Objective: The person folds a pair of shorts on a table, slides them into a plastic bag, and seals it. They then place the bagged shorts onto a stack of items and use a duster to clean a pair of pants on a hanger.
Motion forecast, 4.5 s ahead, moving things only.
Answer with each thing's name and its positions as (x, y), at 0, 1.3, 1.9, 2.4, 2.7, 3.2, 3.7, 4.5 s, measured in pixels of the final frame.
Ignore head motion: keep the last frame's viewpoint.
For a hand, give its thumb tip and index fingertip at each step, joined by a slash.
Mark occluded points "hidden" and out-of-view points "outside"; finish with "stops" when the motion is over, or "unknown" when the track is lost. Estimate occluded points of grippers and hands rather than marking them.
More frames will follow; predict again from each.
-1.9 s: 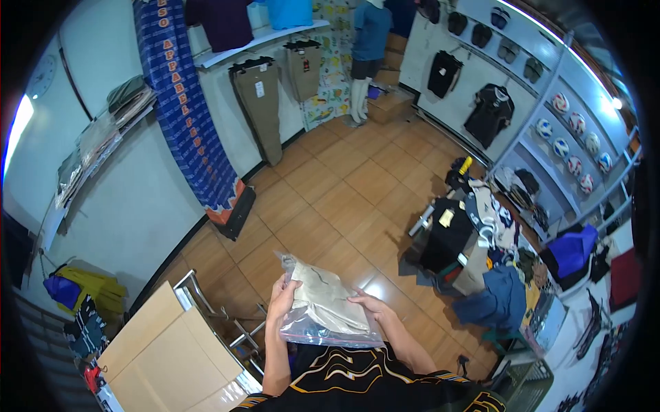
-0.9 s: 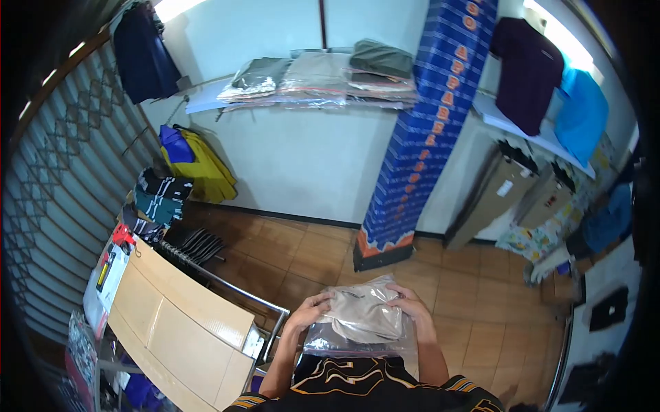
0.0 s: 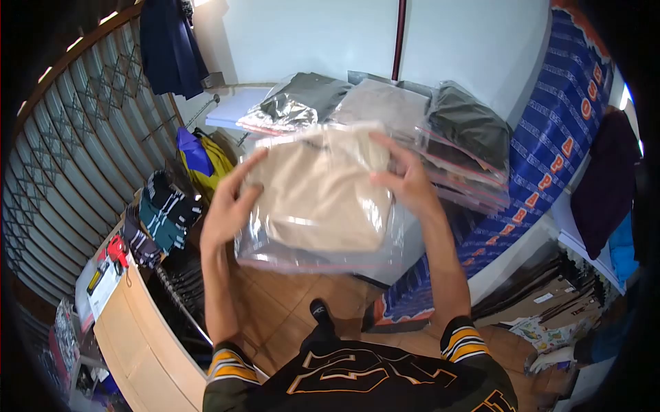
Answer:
beige shorts in clear plastic bag: (321, 198) (305, 99) (309, 103) (309, 106) (310, 107) (311, 105) (303, 106) (303, 106)
left hand: (258, 189)/(263, 153) (300, 76)/(305, 66) (306, 85)/(313, 79) (306, 87)/(312, 80) (306, 88)/(312, 81) (307, 89)/(312, 81) (280, 85)/(275, 72) (356, 411)/outside
right hand: (372, 180)/(368, 142) (313, 74)/(326, 69) (314, 82)/(326, 77) (313, 85)/(325, 80) (313, 87)/(326, 82) (313, 88)/(325, 83) (294, 75)/(307, 60) (343, 330)/(342, 329)

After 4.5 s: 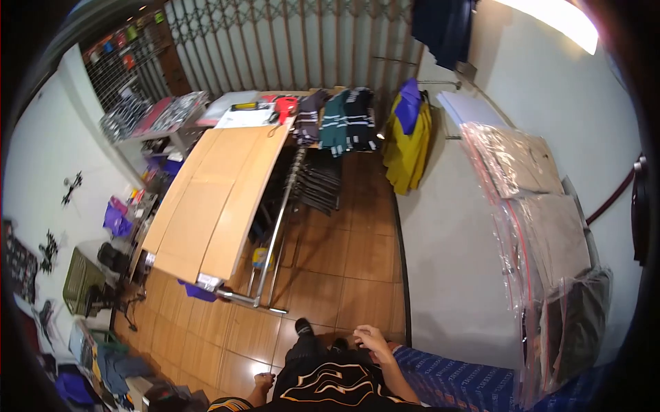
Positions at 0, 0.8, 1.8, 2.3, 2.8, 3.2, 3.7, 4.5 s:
left hand: (275, 373)/(273, 373) (201, 383)/(202, 383) (174, 374)/(177, 373) (124, 316)/(125, 316) (123, 309)/(125, 310) (124, 317)/(127, 320) (107, 301)/(111, 303) (138, 338)/(138, 336)
right hand: (355, 330)/(355, 329) (222, 339)/(226, 335) (162, 292)/(164, 291) (176, 283)/(181, 283) (165, 281)/(170, 278) (137, 261)/(139, 263) (120, 253)/(122, 255) (115, 288)/(117, 288)

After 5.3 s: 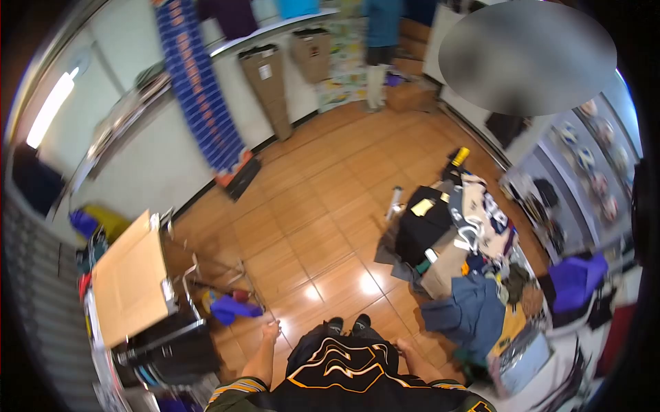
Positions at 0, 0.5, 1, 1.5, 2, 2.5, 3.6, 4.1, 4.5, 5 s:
pink feather duster with black handle: hidden (221, 290) (219, 288) (217, 286) (265, 219) (312, 148) (248, 87) (250, 79) (252, 79) (232, 64)
left hand: (276, 321)/(278, 320) (243, 303)/(238, 304) (207, 282)/(204, 285) (204, 281)/(206, 283) (272, 226)/(269, 218) (299, 161)/(303, 167) (253, 98)/(257, 102) (257, 89)/(258, 94) (265, 84)/(263, 91) (256, 69)/(254, 73)
right hand: (396, 338)/(392, 341) (375, 280)/(373, 281) (372, 299)/(371, 304) (353, 284)/(351, 289) (280, 226)/(278, 232) (321, 163)/(316, 167) (309, 93)/(309, 98) (275, 57)/(275, 53) (264, 53)/(263, 50) (268, 50)/(269, 50)

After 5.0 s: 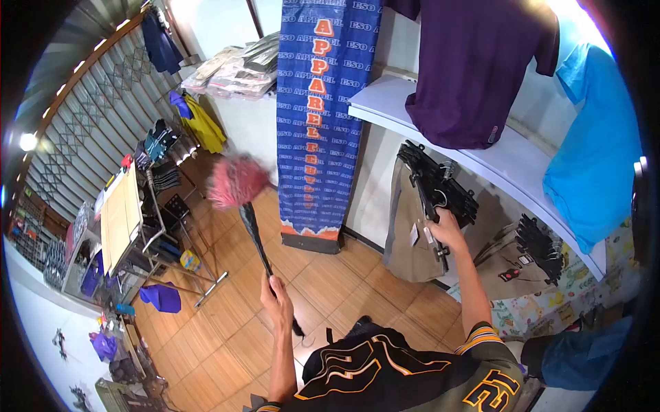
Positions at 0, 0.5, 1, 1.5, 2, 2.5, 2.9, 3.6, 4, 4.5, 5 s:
pink feather duster with black handle: (251, 221) (294, 253) (322, 321) (375, 342) (379, 310) (401, 328) (390, 335) (328, 361) (324, 370) (331, 357) (342, 356)
khaki pants on black clip hanger: (418, 232) (398, 275) (374, 308) (389, 289) (424, 278) (428, 263) (406, 263) (381, 307) (380, 318) (384, 327) (382, 336)
left hand: (276, 276)/(279, 271) (302, 316)/(299, 306) (311, 366)/(308, 353) (343, 380)/(341, 372) (371, 337)/(367, 331) (382, 354)/(379, 345) (365, 369)/(362, 361) (301, 393)/(300, 385) (301, 389)/(299, 383) (310, 379)/(307, 374) (317, 384)/(316, 376)
right hand: (428, 221)/(433, 220) (405, 275)/(409, 270) (383, 321)/(388, 318) (406, 293)/(406, 298) (454, 290)/(454, 296) (472, 269)/(466, 273) (439, 282)/(433, 271) (378, 349)/(386, 331) (371, 374)/(384, 347) (380, 401)/(371, 383) (392, 400)/(380, 393)

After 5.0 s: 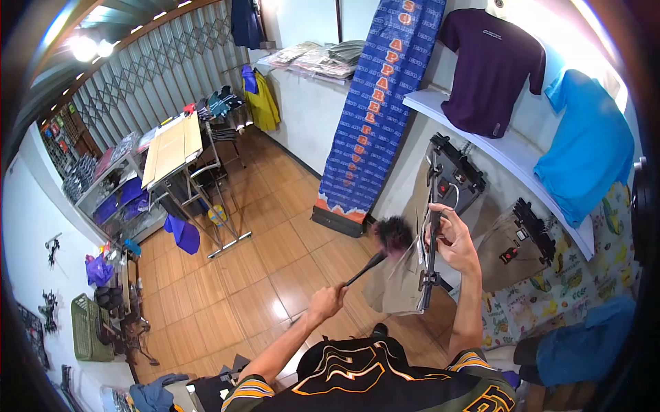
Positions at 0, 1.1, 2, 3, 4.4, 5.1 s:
pink feather duster with black handle: (375, 260) (337, 281) (383, 247) (380, 238) (367, 235) (406, 264)
khaki pants on black clip hanger: (406, 260) (420, 267) (431, 270) (420, 277) (423, 270) (423, 266)
left hand: (347, 287)/(345, 284) (324, 300)/(322, 297) (347, 293)/(347, 293) (354, 289)/(354, 290) (343, 281)/(340, 287) (363, 295)/(360, 296)
right hand: (433, 240)/(430, 207) (455, 242)/(473, 235) (457, 222)/(458, 215) (452, 226)/(447, 224) (458, 225)/(456, 223) (456, 222)/(454, 219)

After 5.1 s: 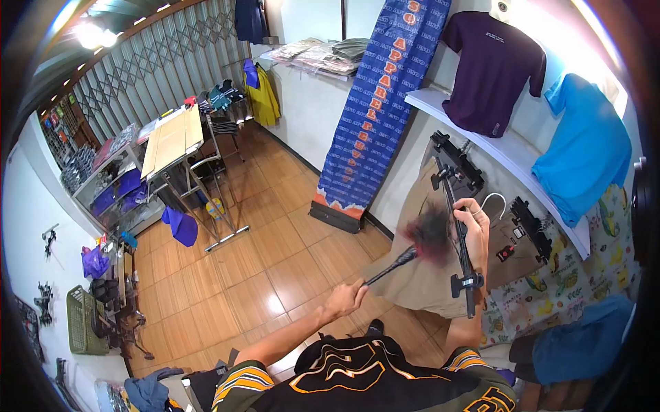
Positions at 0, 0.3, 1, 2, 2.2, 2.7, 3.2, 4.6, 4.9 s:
pink feather duster with black handle: (406, 256) (357, 216) (402, 230) (271, 391) (251, 409) outside outside (221, 377) (284, 341)
khaki pants on black clip hanger: (426, 255) (425, 252) (421, 246) (256, 271) (230, 292) (188, 336) (195, 385) (215, 399) (215, 399)
left hand: (364, 286)/(361, 288) (339, 255)/(340, 262) (358, 278)/(355, 281) (302, 409)/(311, 406) outside outside outside (246, 410)/(253, 409) (286, 381)/(292, 383)
right hand: (458, 213)/(456, 209) (456, 218)/(454, 213) (443, 181)/(440, 174) (233, 261)/(224, 257) (202, 285)/(193, 282) (159, 327)/(152, 327) (180, 394)/(176, 395) (339, 346)/(337, 347) (390, 329)/(389, 328)

